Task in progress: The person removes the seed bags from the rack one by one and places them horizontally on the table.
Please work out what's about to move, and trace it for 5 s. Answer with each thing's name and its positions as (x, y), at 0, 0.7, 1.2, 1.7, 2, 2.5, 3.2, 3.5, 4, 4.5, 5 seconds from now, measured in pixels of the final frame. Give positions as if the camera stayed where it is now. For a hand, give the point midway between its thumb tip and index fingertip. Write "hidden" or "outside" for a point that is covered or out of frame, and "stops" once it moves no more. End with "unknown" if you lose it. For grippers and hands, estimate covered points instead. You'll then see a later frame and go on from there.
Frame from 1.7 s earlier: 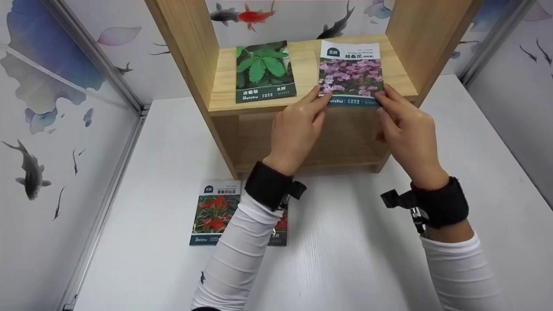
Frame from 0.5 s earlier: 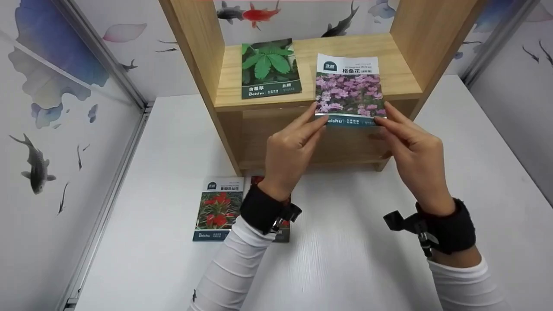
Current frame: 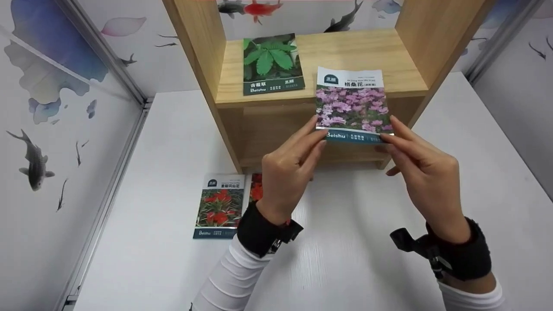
pink flower seed packet: (353, 105) (351, 128) (353, 138) (346, 152) (339, 161) (332, 174) (324, 189) (324, 191) (324, 198) (323, 200) (321, 202)
left hand: (329, 139) (326, 173) (330, 189) (323, 201) (320, 206) (315, 212) (309, 223) (309, 224) (310, 229) stops
right hand: (389, 145) (393, 173) (393, 187) (383, 200) (374, 206) (363, 213) (353, 226) (354, 227) (353, 231) stops

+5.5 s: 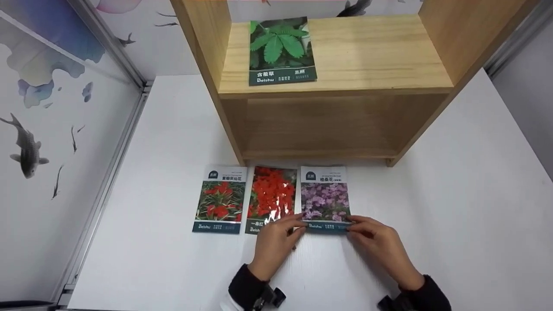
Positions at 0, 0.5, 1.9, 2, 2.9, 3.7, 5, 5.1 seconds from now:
left hand: (310, 228) (311, 230) (288, 183) (285, 178) (245, 118) (238, 81) (230, 56) (230, 55)
right hand: (353, 232) (350, 236) (378, 172) (381, 167) (393, 123) (371, 81) (338, 61) (332, 62)

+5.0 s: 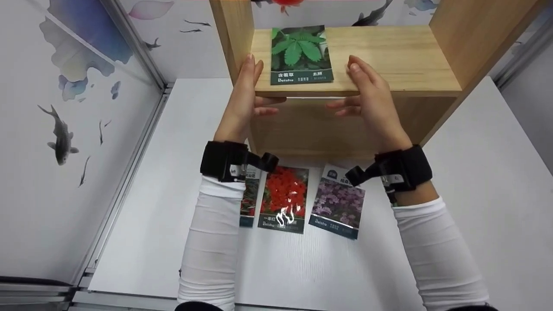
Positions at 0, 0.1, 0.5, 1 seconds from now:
left hand: (256, 57) (255, 57) (264, 57) (274, 60)
right hand: (355, 64) (349, 65) (333, 67) (339, 69)

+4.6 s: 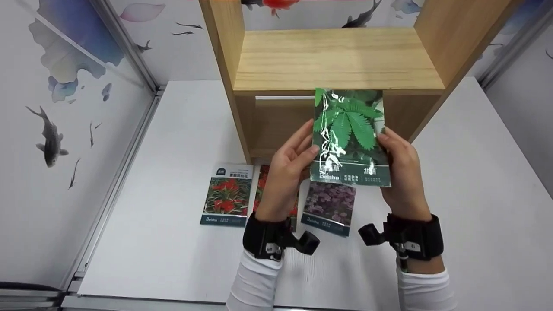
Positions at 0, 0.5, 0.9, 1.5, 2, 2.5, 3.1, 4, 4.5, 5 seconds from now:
green leaf seed packet: (350, 136) (359, 152) (361, 165) (378, 186) (382, 194) (384, 200) (381, 199) stops
left hand: (318, 135) (328, 151) (336, 165) (358, 190) (362, 198) (365, 203) stops
right hand: (375, 132) (382, 148) (385, 161) (398, 184) (401, 195) (403, 202) (401, 201) (399, 207) stops

